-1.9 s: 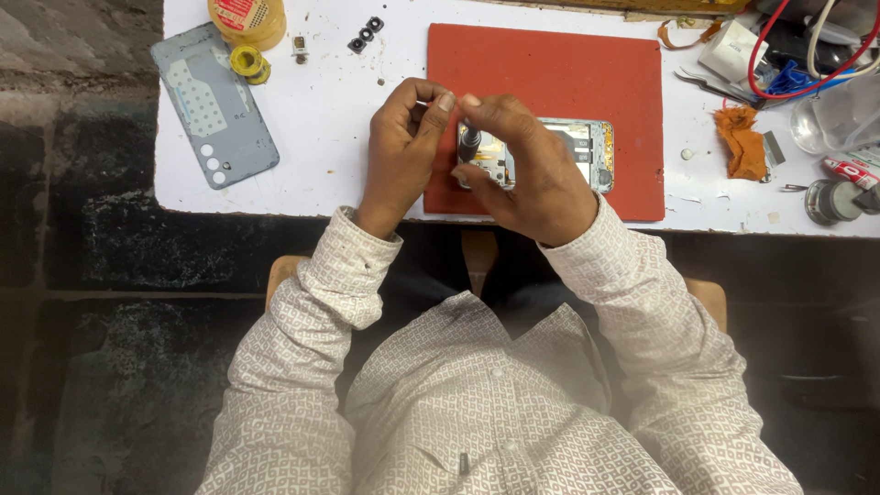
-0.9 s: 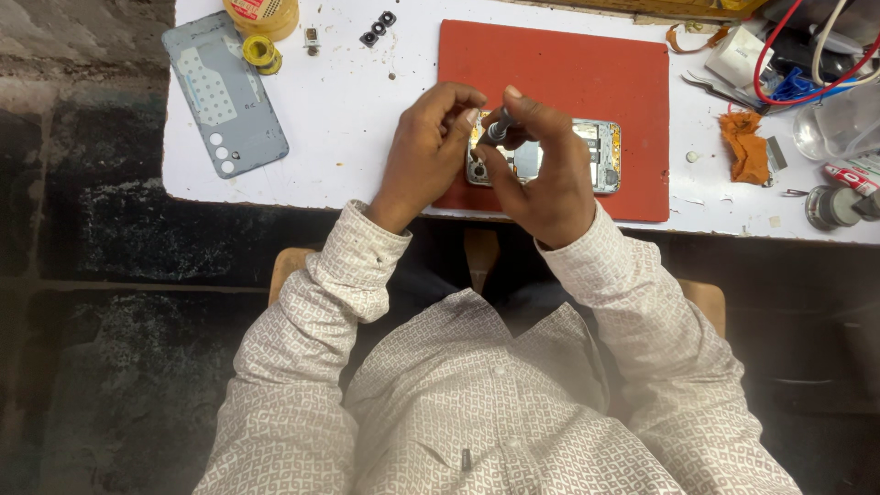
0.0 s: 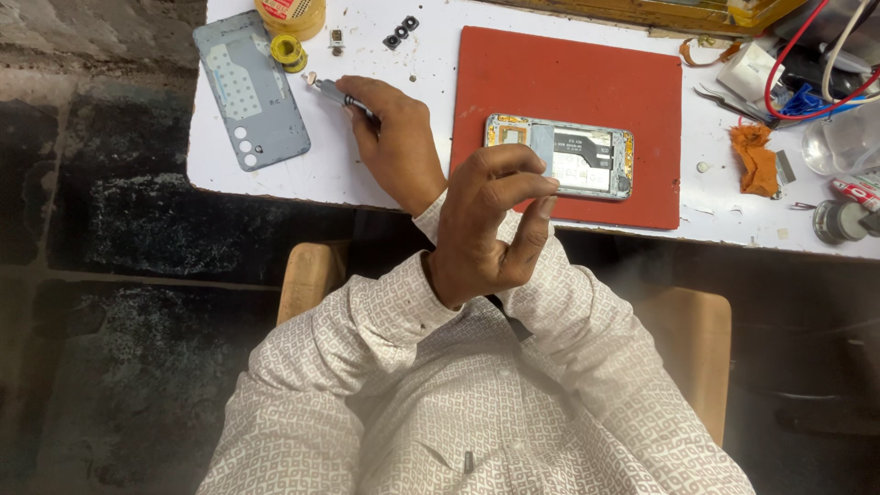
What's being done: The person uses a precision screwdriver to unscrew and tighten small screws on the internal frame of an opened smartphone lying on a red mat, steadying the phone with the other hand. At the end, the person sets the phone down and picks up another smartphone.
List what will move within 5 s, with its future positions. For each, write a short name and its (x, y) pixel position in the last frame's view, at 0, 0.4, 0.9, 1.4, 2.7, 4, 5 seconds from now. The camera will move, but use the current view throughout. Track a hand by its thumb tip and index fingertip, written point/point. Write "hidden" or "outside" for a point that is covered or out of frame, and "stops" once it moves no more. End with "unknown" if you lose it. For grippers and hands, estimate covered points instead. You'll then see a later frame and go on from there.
grey precision screwdriver: (344, 99) (413, 84) (579, 97) (557, 116) (591, 95) (593, 77) (547, 87)
left hand: (551, 199)/(546, 182) (521, 175)/(507, 150) (478, 99)/(484, 83) (492, 109)/(498, 106) (508, 126)/(511, 121) (471, 96)/(486, 92) (469, 95)/(478, 90)
right hand: (351, 110)/(343, 86) (436, 103)/(430, 75) (610, 99)/(599, 88) (585, 114)/(573, 103) (599, 97)/(643, 52) (565, 98)/(648, 48) (533, 106)/(581, 49)

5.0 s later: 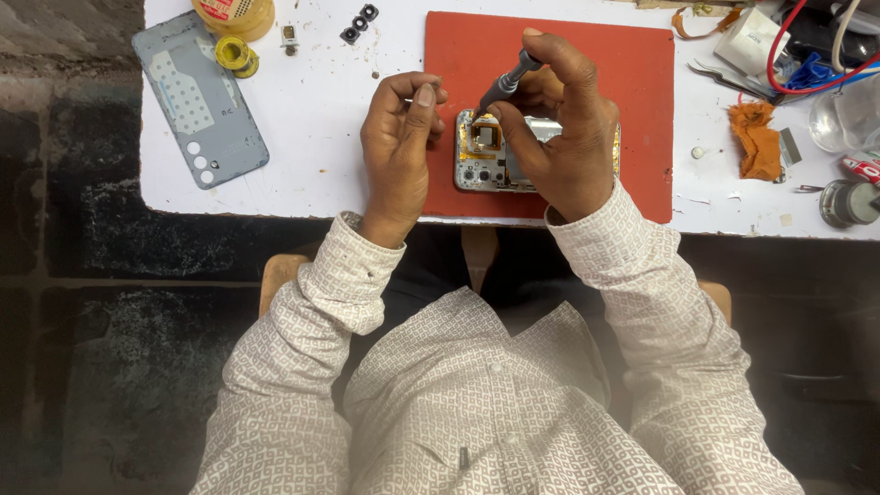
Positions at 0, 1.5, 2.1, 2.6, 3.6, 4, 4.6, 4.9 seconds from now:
grey precision screwdriver: (506, 84) (532, 58) (545, 64) (550, 75) (546, 75) (546, 69) (542, 78) (547, 77)
left hand: (427, 94)/(438, 87) (478, 123)/(482, 111) (469, 114)/(472, 115) (462, 111)/(465, 112) (470, 115)/(471, 115) (470, 117)/(471, 116) (465, 111)/(466, 112) (449, 102)/(468, 114)
right hand: (495, 103)/(537, 42) (540, 57)/(577, 2) (532, 81)/(608, 23) (532, 88)/(614, 36) (528, 89)/(609, 38) (527, 87)/(602, 31) (527, 91)/(606, 46) (531, 87)/(610, 39)

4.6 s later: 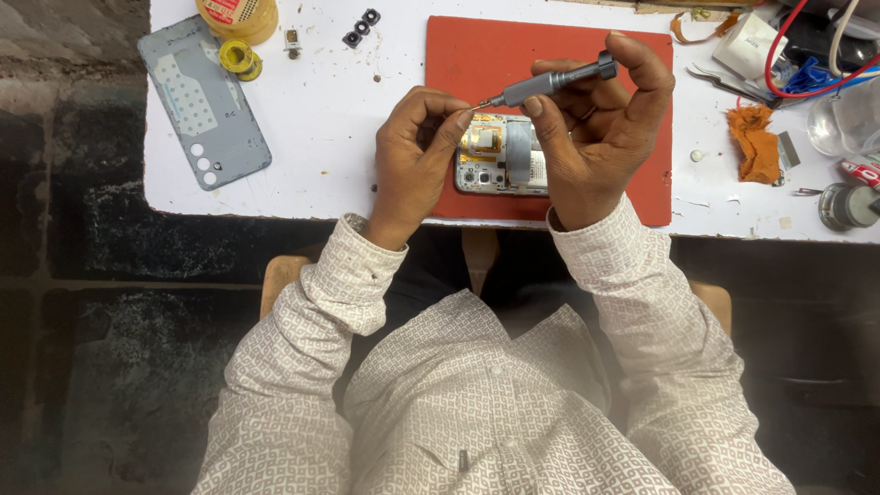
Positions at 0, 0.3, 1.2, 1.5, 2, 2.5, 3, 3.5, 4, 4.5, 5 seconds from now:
grey precision screwdriver: (547, 84) (551, 83) (525, 92) (522, 92) (493, 87) (485, 92) (485, 88) (482, 86) (479, 84) (470, 88) (479, 87)
left hand: (469, 116)/(470, 116) (453, 106)/(472, 118) (429, 97)/(444, 90) (430, 98)/(445, 91) (427, 98)/(442, 91) (427, 96)/(440, 88) (426, 95)/(439, 86) (425, 96)/(438, 87) (425, 96)/(438, 87) (445, 101)/(449, 88) (446, 103)/(447, 89)
right hand: (532, 96)/(611, 52) (536, 92)/(616, 46) (510, 104)/(552, 48) (508, 104)/(548, 50) (492, 109)/(511, 36) (477, 110)/(490, 36) (481, 103)/(486, 31) (478, 101)/(479, 29) (469, 104)/(475, 34) (467, 110)/(476, 43) (464, 110)/(488, 41)

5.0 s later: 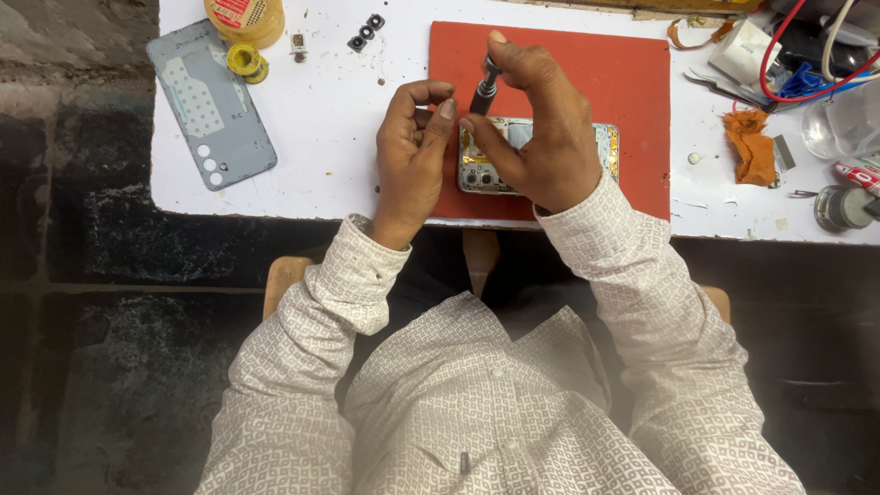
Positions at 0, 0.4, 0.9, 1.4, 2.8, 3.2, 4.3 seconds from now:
grey precision screwdriver: (485, 89) (488, 89) (482, 92) (484, 89) (535, 73) (528, 76) (495, 90)
right hand: (470, 113)/(496, 45) (471, 112)/(496, 45) (475, 112)/(495, 47) (473, 108)/(495, 44) (519, 76)/(572, 31) (510, 84)/(566, 36) (473, 107)/(501, 40)

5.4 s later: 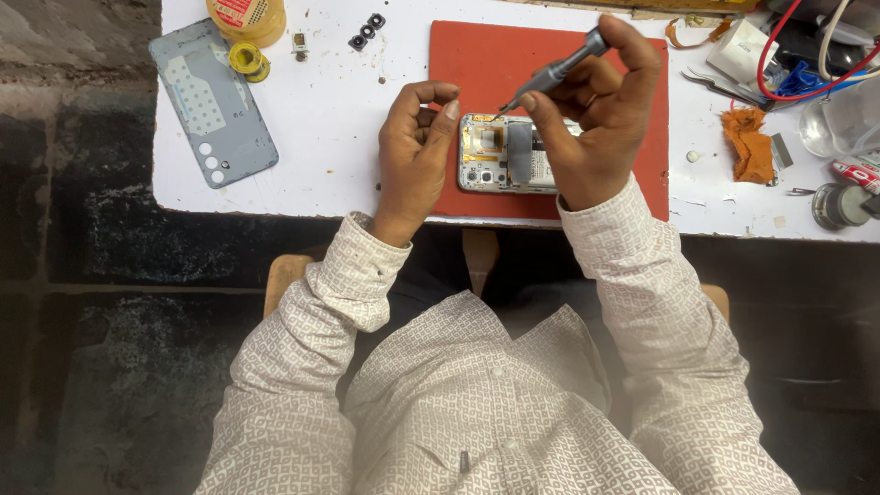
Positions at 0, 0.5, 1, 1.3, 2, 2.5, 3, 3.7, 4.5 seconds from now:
grey precision screwdriver: (553, 74) (584, 74) (621, 89) (638, 95) (674, 108) (657, 100) (644, 92) (648, 115) (648, 115)
left hand: (453, 106)/(456, 95) (471, 122)/(471, 107) (494, 209)/(470, 103) (496, 208)/(479, 106) (482, 194)/(460, 104) (480, 185)/(459, 94) (466, 137)/(454, 96) (489, 194)/(483, 102) (500, 184)/(483, 103)
right hand: (527, 95)/(604, 35) (573, 78)/(644, 31) (607, 94)/(679, 55) (628, 99)/(705, 61) (663, 101)/(698, 119) (652, 108)/(677, 118) (653, 102)/(674, 104) (567, 195)/(592, 136) (532, 185)/(537, 177)

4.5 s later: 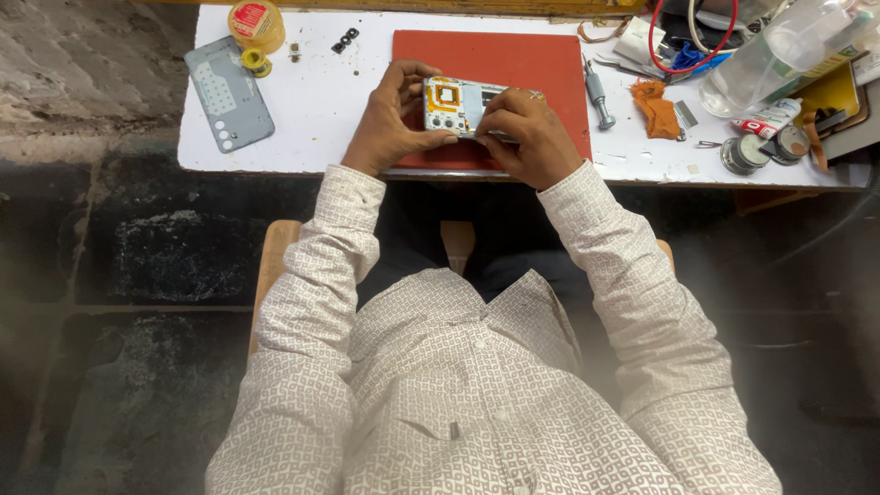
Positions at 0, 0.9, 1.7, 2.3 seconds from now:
opened smartphone: (485, 110) (482, 127) stops
left hand: (456, 143)/(434, 74) (456, 159)/(429, 91) (451, 161)/(420, 96) (453, 162)/(421, 95)
right hand: (482, 141)/(484, 131) (479, 152)/(482, 147) (635, 185)/(645, 186) (628, 165)/(656, 152)

